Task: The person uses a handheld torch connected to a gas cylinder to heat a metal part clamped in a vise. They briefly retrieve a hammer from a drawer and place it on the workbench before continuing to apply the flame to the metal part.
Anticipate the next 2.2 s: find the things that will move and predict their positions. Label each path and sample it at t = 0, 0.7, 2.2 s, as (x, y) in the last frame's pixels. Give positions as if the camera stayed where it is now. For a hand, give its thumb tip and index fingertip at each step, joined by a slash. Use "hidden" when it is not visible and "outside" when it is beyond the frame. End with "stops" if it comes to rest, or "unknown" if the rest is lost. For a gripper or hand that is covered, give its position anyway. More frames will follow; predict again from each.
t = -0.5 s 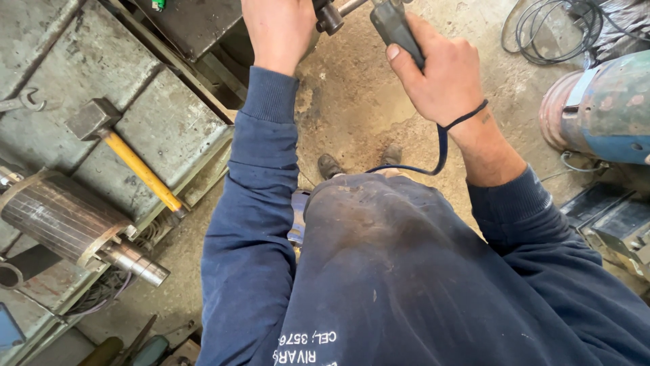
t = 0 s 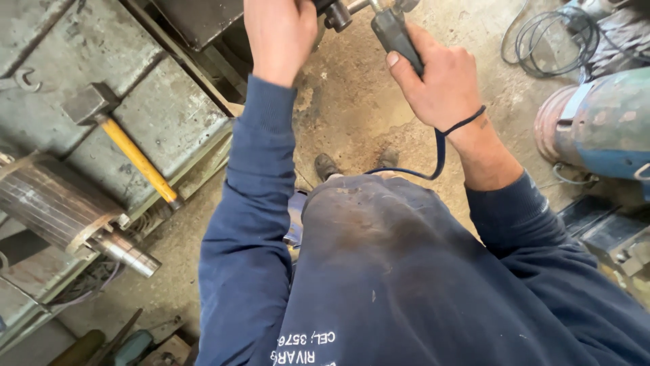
gas torch with black handle: (396, 38) (376, 30) (329, 45)
right hand: (389, 57)/(399, 18) (371, 51)/(381, 14) (325, 62)/(335, 38)

